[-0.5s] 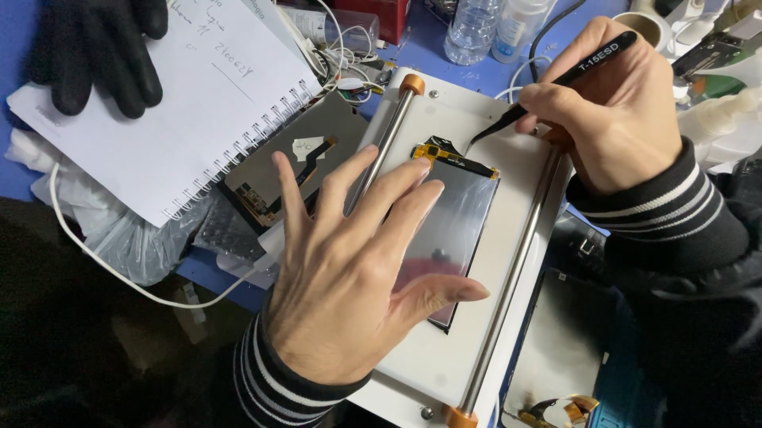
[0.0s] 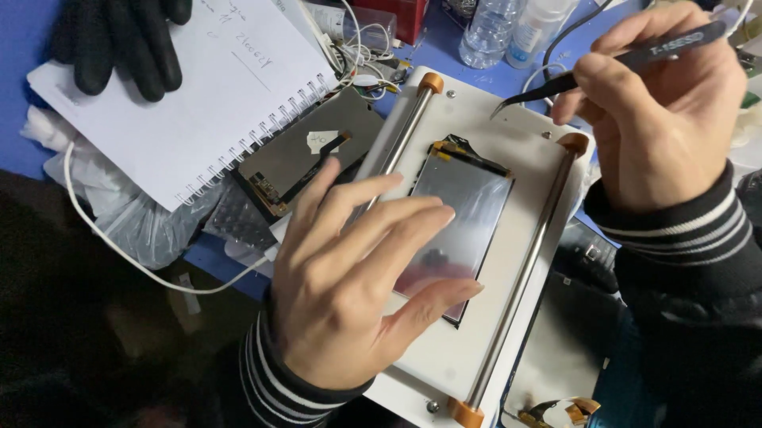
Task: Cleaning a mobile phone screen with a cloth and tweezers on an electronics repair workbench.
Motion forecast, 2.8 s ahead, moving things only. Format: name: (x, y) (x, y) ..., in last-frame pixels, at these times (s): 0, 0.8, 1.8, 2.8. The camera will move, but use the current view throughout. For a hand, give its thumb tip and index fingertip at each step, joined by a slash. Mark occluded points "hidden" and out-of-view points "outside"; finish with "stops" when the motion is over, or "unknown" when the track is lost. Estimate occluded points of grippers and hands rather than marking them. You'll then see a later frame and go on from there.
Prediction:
black curved-tip tweezers: (602, 69) (445, 46) (411, 54) (405, 67)
left hand: (476, 286)/(444, 218) (405, 283)/(381, 264) (392, 274)/(363, 259) (390, 279)/(364, 262)
right hand: (589, 68)/(612, 45) (451, 14)/outside (423, 75)/(398, 22) (415, 88)/(390, 48)

